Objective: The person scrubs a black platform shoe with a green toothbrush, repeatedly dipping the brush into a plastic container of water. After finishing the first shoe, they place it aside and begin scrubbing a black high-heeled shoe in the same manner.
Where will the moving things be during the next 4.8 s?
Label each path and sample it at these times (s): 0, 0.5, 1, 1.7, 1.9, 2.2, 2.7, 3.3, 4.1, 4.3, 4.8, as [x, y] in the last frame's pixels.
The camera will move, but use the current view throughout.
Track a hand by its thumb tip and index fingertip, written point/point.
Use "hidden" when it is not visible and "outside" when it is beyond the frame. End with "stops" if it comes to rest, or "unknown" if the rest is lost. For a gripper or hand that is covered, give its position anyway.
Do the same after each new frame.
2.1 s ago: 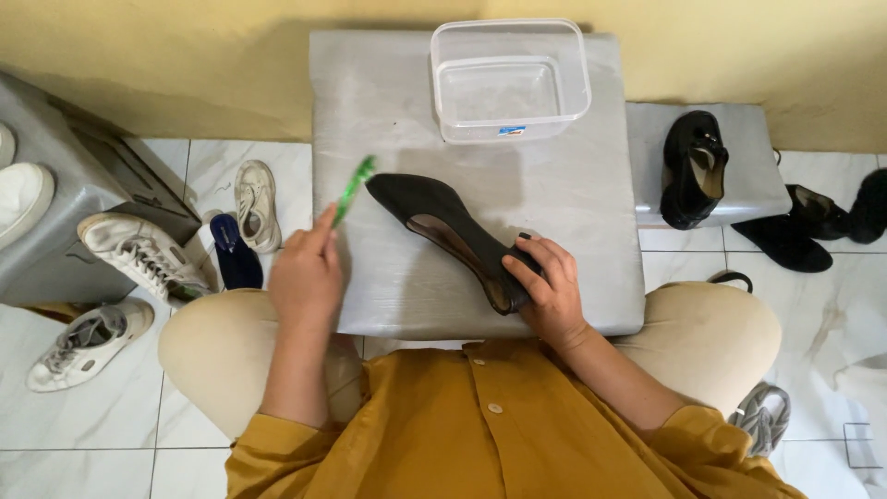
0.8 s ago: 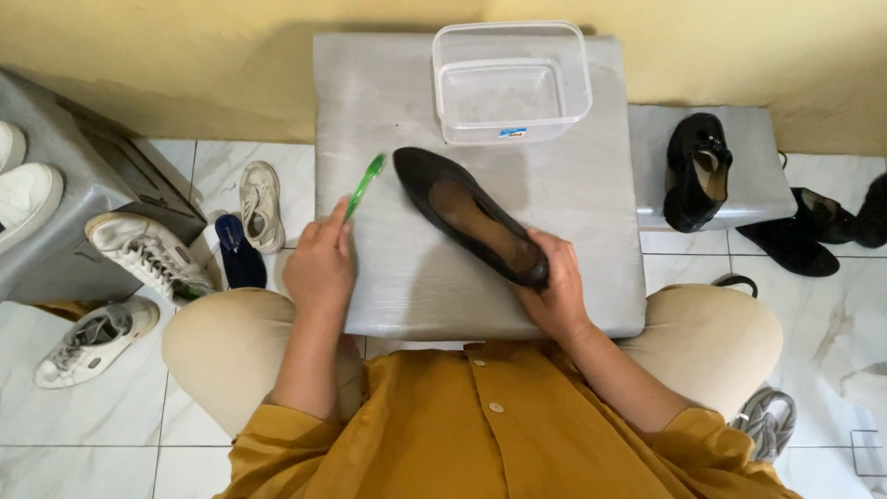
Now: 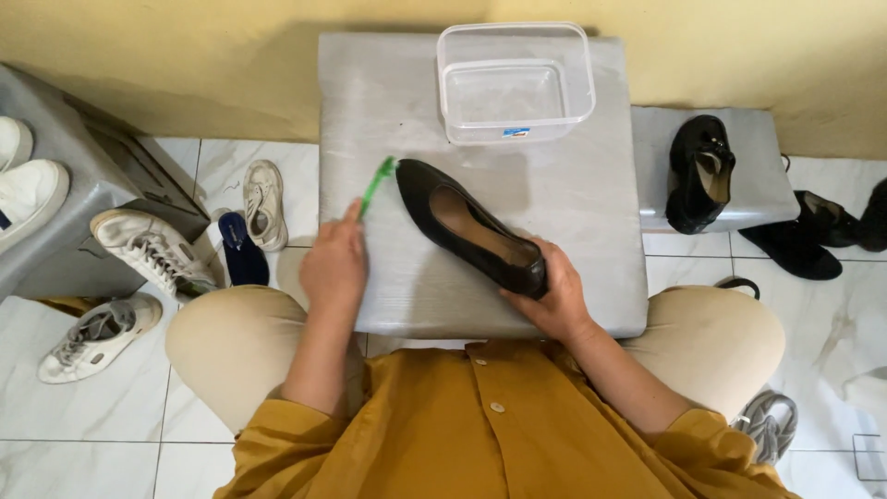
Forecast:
green toothbrush: [369, 193] [353, 197] [376, 187] [331, 148] [374, 176] [338, 140] [369, 176] [334, 152] [354, 161] [357, 166] [365, 182]
black pointed high-heeled shoe: [468, 229] [465, 228] [466, 227] [460, 224] [457, 222] stops
left hand: [360, 228]/[363, 203] [344, 228]/[344, 203] [362, 217]/[369, 192] [308, 172]/[319, 154] [349, 194]/[365, 180] [313, 173]/[323, 147] [344, 194]/[360, 180] [314, 179]/[326, 161] [331, 183]/[347, 168] [340, 183]/[347, 166] [341, 196]/[357, 186]
right hand: [498, 291]/[525, 239] [497, 290]/[523, 240] [498, 289]/[523, 238] [499, 283]/[521, 231] [499, 280]/[518, 229] stops

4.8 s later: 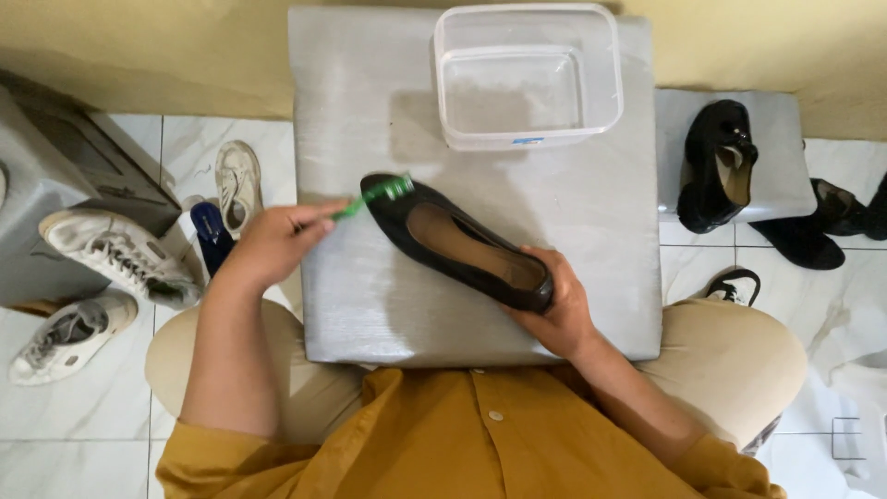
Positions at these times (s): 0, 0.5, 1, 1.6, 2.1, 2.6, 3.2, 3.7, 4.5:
green toothbrush: [359, 202] [333, 177] [324, 165] [351, 191] [352, 197] [345, 180] [335, 174] [354, 196] [342, 181]
black pointed high-heeled shoe: [456, 244] [458, 242] [456, 244] [457, 244] [458, 243] [459, 241] [457, 242] [457, 243] [497, 216]
left hand: [331, 221]/[349, 207] [311, 200]/[325, 180] [304, 194]/[314, 169] [329, 211]/[345, 187] [329, 212]/[349, 193] [318, 204]/[337, 181] [314, 196]/[327, 168] [335, 216]/[352, 193] [323, 226]/[327, 192]
right hand: [504, 306]/[527, 251] [504, 304]/[528, 250] [504, 304]/[527, 251] [503, 305]/[528, 249] [507, 305]/[528, 248] [505, 303]/[531, 249] [504, 302]/[528, 249] [502, 306]/[528, 249] [538, 274]/[553, 253]

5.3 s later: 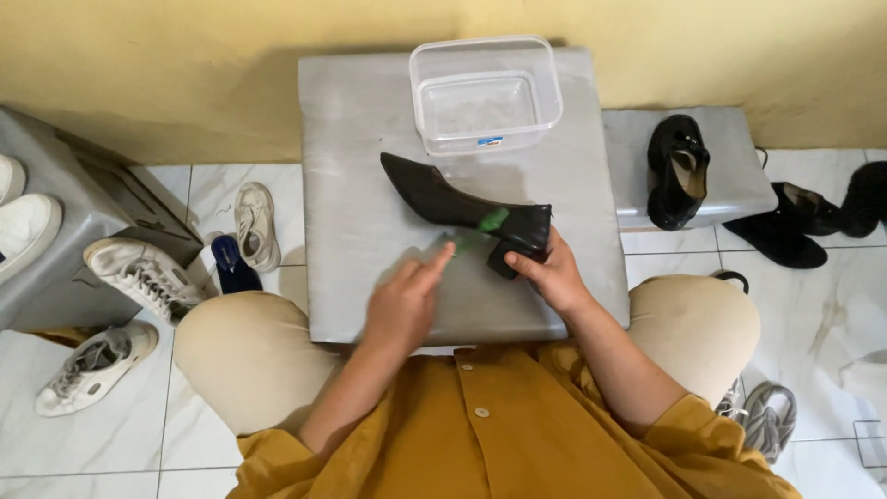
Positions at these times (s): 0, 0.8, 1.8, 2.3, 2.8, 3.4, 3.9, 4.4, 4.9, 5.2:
green toothbrush: [467, 237] [363, 205] [368, 215] [373, 230] [347, 215] [347, 214] [356, 220] [344, 214] [327, 208] [329, 219]
black pointed high-heeled shoe: [467, 211] [467, 212] [460, 209] [451, 219] [447, 232] [437, 240] stops
left hand: [431, 280]/[452, 249] [349, 252]/[350, 216] [353, 251]/[360, 218] [359, 258]/[369, 227] [333, 251]/[341, 220] [331, 248]/[339, 216] [341, 252]/[350, 222] [331, 250]/[338, 221] [318, 244]/[319, 214] [316, 251]/[322, 228]
right hand: [499, 255]/[518, 237] [499, 260]/[520, 239] [495, 260]/[516, 233] [488, 273]/[512, 235] [484, 290]/[507, 233] [480, 299]/[497, 238] stops

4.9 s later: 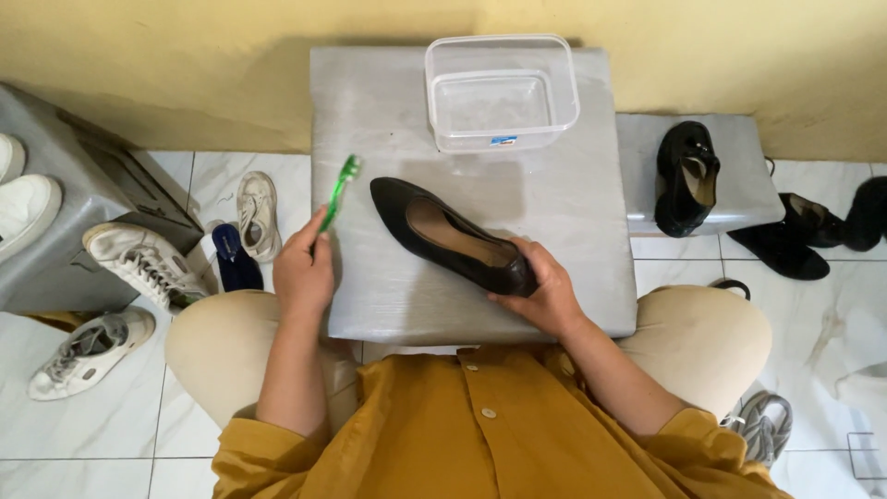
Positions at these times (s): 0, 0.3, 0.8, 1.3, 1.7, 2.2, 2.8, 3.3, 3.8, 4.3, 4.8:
green toothbrush: [334, 201] [335, 213] [350, 211] [344, 204] [419, 223] [493, 259] [499, 127] [512, 95] [522, 101] [548, 136] [541, 212]
black pointed high-heeled shoe: [448, 238] [447, 240] [448, 239] [447, 244] [429, 259] [429, 259] [424, 250] [385, 226] [386, 230] [386, 234] [413, 258]
left hand: [323, 238]/[325, 207] [321, 245]/[328, 222] [334, 246]/[344, 216] [331, 241]/[334, 209] [403, 277]/[404, 214] [462, 288]/[456, 237] [400, 255]/[381, 185] [357, 241]/[367, 210] [382, 272]/[387, 250] [397, 281]/[384, 248] [410, 298]/[421, 246]
right hand: [485, 298]/[506, 238] [487, 299]/[506, 238] [485, 299]/[507, 238] [491, 306]/[507, 247] [499, 296]/[489, 261] [512, 266]/[498, 232] [514, 153]/[499, 94] [542, 90]/[537, 100] [546, 100]/[537, 99] [575, 153]/[570, 141] [564, 238]/[560, 219]

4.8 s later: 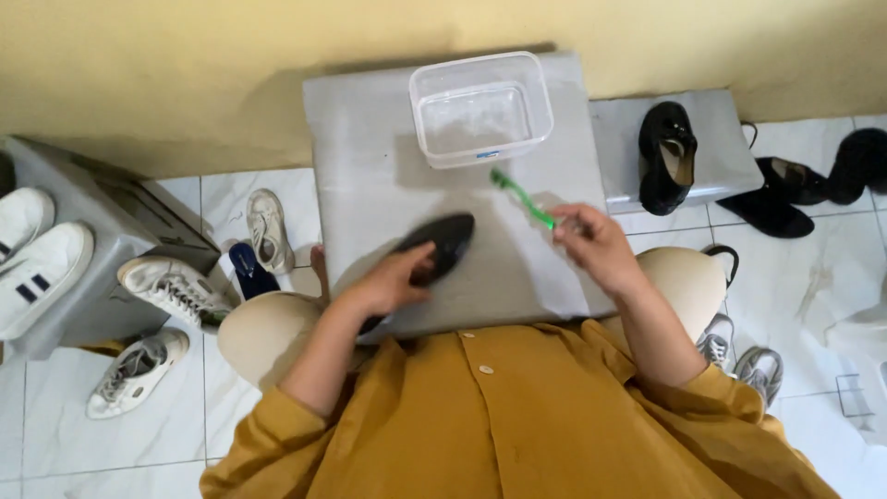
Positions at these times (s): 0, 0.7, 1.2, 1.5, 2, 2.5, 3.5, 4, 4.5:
green toothbrush: [535, 209] [524, 226] [503, 263] [506, 249] [514, 228] [503, 248] [516, 209] [528, 184] [540, 217]
black pointed high-heeled shoe: [423, 261] [419, 252] [434, 237] [434, 236] [436, 236] [434, 238] [434, 239] [443, 247] [445, 248]
left hand: [423, 295]/[428, 247] [392, 307]/[353, 248] [411, 280]/[359, 231] [411, 282]/[364, 235] [412, 282]/[365, 237] [411, 281]/[368, 240] [411, 283]/[369, 242] [420, 299]/[374, 249] [420, 297]/[375, 249]
right hand: [558, 232]/[553, 213] [540, 246]/[536, 227] [531, 273]/[519, 260] [541, 261]/[524, 250] [535, 246]/[528, 232] [532, 265]/[522, 249] [537, 224]/[527, 210] [554, 199]/[540, 190] [564, 241]/[555, 220]

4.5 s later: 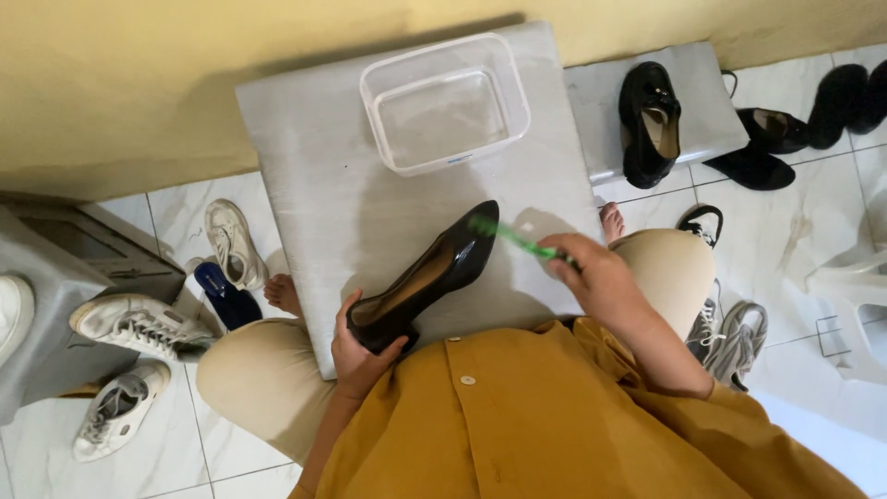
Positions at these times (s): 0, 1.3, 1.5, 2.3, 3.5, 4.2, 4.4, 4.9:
green toothbrush: [524, 243] [522, 260] [513, 261] [469, 284] [433, 310] [512, 252] [524, 263] [552, 242]
black pointed high-heeled shoe: [427, 281] [425, 280] [424, 279] [424, 280] [441, 280] stops
left hand: [408, 336]/[353, 291] [405, 334]/[351, 288] [405, 333]/[352, 288] [406, 334]/[355, 287] [421, 338]/[378, 296] stops
right hand: [551, 266]/[540, 245] [550, 274]/[542, 263] [541, 274]/[530, 259] [510, 290]/[493, 280] [461, 320]/[447, 305] [524, 271]/[515, 251] [546, 278]/[535, 260] [576, 267]/[565, 247]

